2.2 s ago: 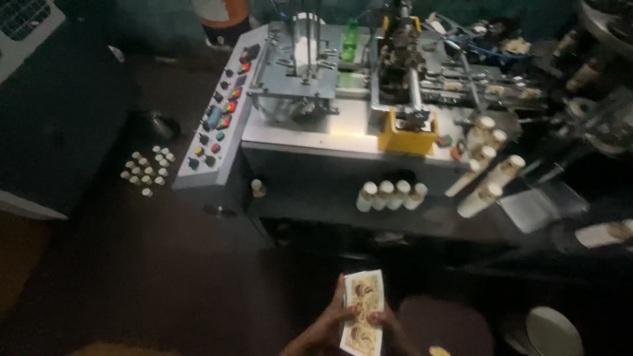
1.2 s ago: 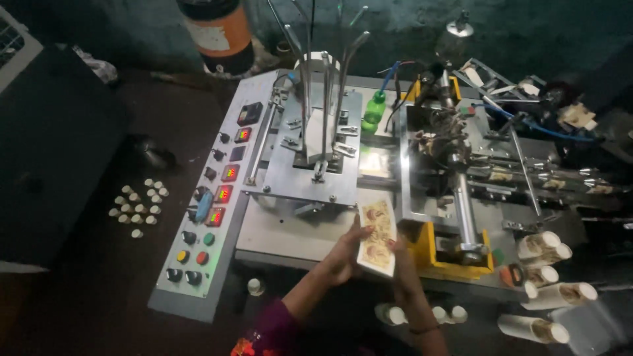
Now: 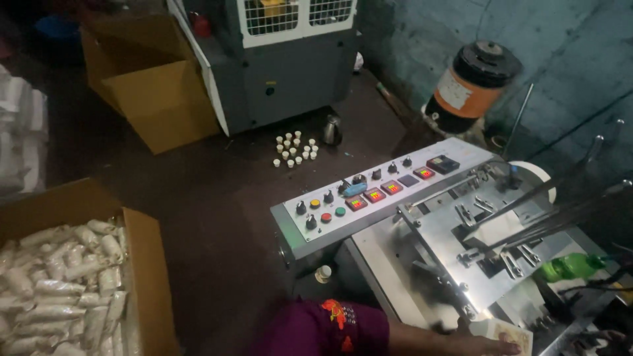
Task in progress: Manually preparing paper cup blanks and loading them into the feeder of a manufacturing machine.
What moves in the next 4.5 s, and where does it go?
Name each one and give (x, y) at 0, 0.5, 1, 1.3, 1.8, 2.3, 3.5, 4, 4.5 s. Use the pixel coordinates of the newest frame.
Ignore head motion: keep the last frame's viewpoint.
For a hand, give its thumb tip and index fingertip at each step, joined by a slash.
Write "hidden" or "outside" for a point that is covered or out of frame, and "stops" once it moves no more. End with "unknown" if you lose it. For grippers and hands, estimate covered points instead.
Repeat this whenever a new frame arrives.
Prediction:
thick stack of printed cup blanks: (509, 339) (505, 351) outside outside outside outside stops
thin bunch of printed cup blanks: hidden hidden hidden hidden hidden (568, 355) (509, 286) (526, 288) (526, 288)
left hand: (514, 350)/(512, 353) (505, 352)/(506, 354) outside outside (461, 355)/outside outside/(515, 329) (460, 320)/(468, 299) (438, 281)/(442, 251) (447, 319)/(455, 317)

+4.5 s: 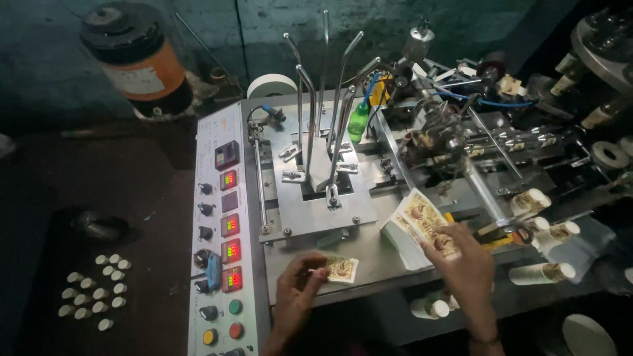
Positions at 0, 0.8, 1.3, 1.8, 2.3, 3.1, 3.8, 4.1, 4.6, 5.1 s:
thin bunch of printed cup blanks: (425, 223) (331, 283) (349, 262) (337, 272) (337, 272) (337, 272) hidden hidden hidden hidden
thin bunch of printed cup blanks: hidden hidden hidden hidden (414, 236) (328, 255) (335, 267) (335, 267) hidden hidden
thin bunch of printed cup blanks: hidden hidden hidden hidden hidden hidden hidden hidden (344, 267) (328, 267)
left hand: (322, 269)/(322, 256) (339, 300)/(335, 265) (297, 291)/(280, 222) (296, 267)/(290, 233) (342, 273)/(340, 245) (330, 264)/(323, 245) (295, 261)/(273, 232) (310, 261)/(300, 236) (346, 287)/(339, 239) (331, 277)/(324, 252)
right hand: (422, 248)/(434, 229) (344, 306)/(337, 282) (346, 283)/(344, 260) (413, 249)/(423, 240) (413, 264)/(423, 234) (344, 277)/(340, 250) (385, 258)/(388, 247) (418, 250)/(429, 243) (358, 295)/(349, 260) (349, 287)/(339, 263)

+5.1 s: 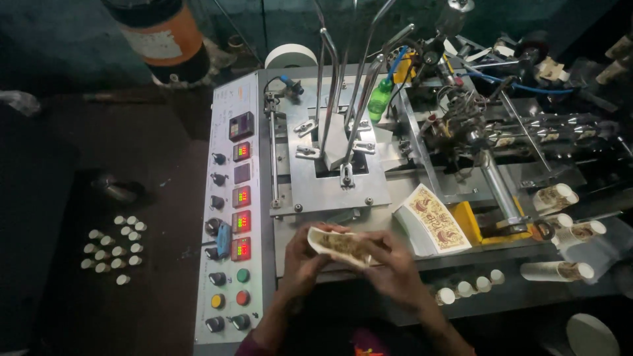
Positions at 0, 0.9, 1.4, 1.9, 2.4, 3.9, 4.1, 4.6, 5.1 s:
thin bunch of printed cup blanks: hidden hidden (401, 235) (347, 258) (347, 240) (334, 239) (334, 239) hidden hidden
thin bunch of printed cup blanks: hidden hidden hidden hidden hidden (352, 263) (347, 267) (342, 239) (344, 242)
left hand: (341, 257)/(336, 232) (318, 247)/(294, 207) (356, 260)/(353, 228) (345, 274)/(347, 237) (334, 255)/(320, 212) (351, 282)/(352, 235) (348, 282)/(350, 244) (332, 247)/(315, 209) (309, 244)/(302, 219)
right hand: (358, 268)/(350, 244) (422, 237)/(437, 230) (406, 254)/(418, 220) (359, 282)/(351, 267) (360, 258)/(356, 237) (355, 290)/(350, 256) (356, 289)/(349, 269) (357, 254)/(355, 228) (420, 236)/(426, 231)

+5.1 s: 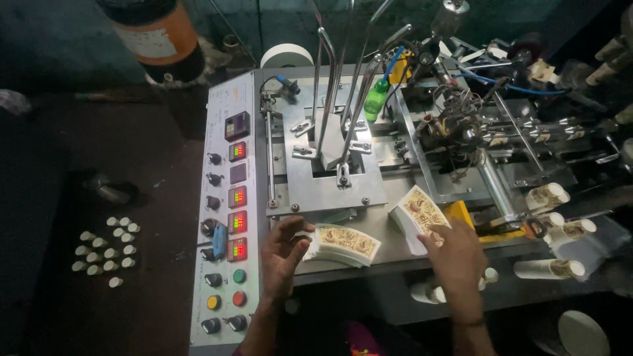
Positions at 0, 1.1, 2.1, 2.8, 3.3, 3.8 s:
thin bunch of printed cup blanks: hidden (355, 259) (350, 236) (350, 236) (350, 236) hidden
thin bunch of printed cup blanks: hidden hidden hidden (356, 251) (348, 253) (346, 239)
left hand: (307, 242)/(299, 217) (355, 276)/(354, 237) (312, 238)/(289, 204) (359, 274)/(354, 220) (348, 262)/(345, 238) (326, 243)/(295, 196)
right hand: (417, 234)/(423, 229) (358, 285)/(352, 263) (414, 239)/(423, 228) (364, 282)/(361, 246) (360, 273)/(356, 253) (361, 261)/(358, 243)

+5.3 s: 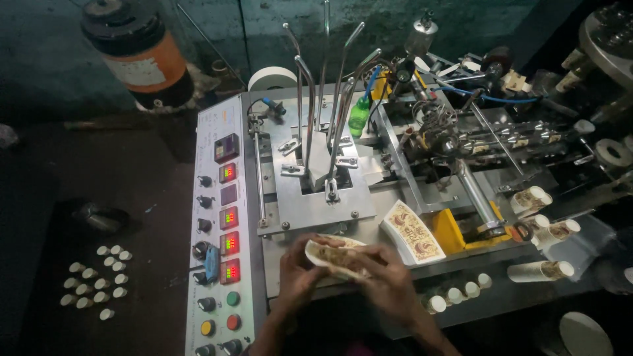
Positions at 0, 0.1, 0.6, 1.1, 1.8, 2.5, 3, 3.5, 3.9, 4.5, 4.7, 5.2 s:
thin bunch of printed cup blanks: (337, 259) (333, 245) (339, 252) (342, 247) (342, 247) hidden hidden hidden hidden hidden hidden hidden
thin bunch of printed cup blanks: hidden hidden hidden hidden (359, 270) (356, 249) (352, 245) (352, 245) (352, 245) hidden hidden hidden
thin bunch of printed cup blanks: hidden hidden hidden hidden hidden hidden hidden (370, 267) (353, 268) (347, 245) stops
left hand: (339, 269)/(331, 242) (334, 252)/(325, 237) (304, 251)/(286, 219) (314, 253)/(311, 237) (349, 291)/(344, 249) (329, 271)/(285, 211) (320, 261)/(297, 222) (356, 281)/(349, 234) (347, 288)/(344, 250) (319, 257)/(299, 218) (285, 244)/(280, 223) (300, 241)/(295, 220)
right hand: (351, 283)/(346, 264) (355, 265)/(349, 247) (360, 269)/(355, 255) (411, 250)/(420, 243) (355, 296)/(341, 275) (356, 274)/(352, 253) (408, 255)/(419, 248) (375, 289)/(378, 248) (354, 298)/(346, 278) (357, 272)/(356, 251) (369, 259)/(372, 248) (407, 251)/(419, 238)

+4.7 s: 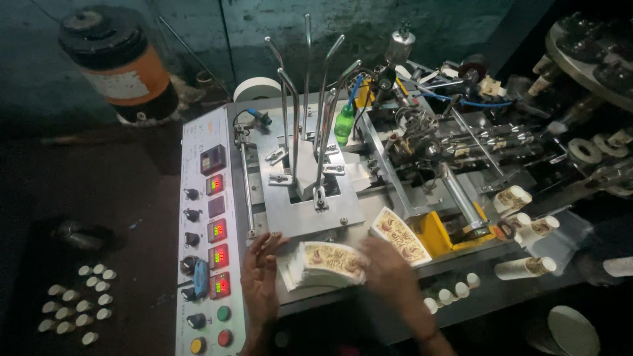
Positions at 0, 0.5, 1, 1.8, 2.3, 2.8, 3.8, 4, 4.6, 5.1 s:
thin bunch of printed cup blanks: hidden hidden (374, 256) (333, 277) (333, 254) (330, 251) (330, 251) (330, 251) hidden hidden
thin bunch of printed cup blanks: hidden hidden hidden hidden hidden hidden (333, 280) (330, 279) (340, 248) (328, 255)
left hand: (272, 256)/(267, 235) (288, 253)/(282, 231) (330, 272)/(328, 244) (338, 290)/(335, 262) (321, 276)/(300, 231) (286, 256)/(286, 245) (342, 302)/(334, 252) (334, 296)/(327, 259) (311, 273)/(284, 220) (284, 256)/(271, 222)
right hand: (358, 266)/(360, 254) (395, 255)/(405, 242) (379, 281)/(388, 246) (345, 300)/(338, 272) (346, 278)/(343, 254) (388, 257)/(396, 249) (341, 294)/(333, 261) (341, 301)/(328, 287) (346, 273)/(343, 251) (391, 257)/(399, 246)

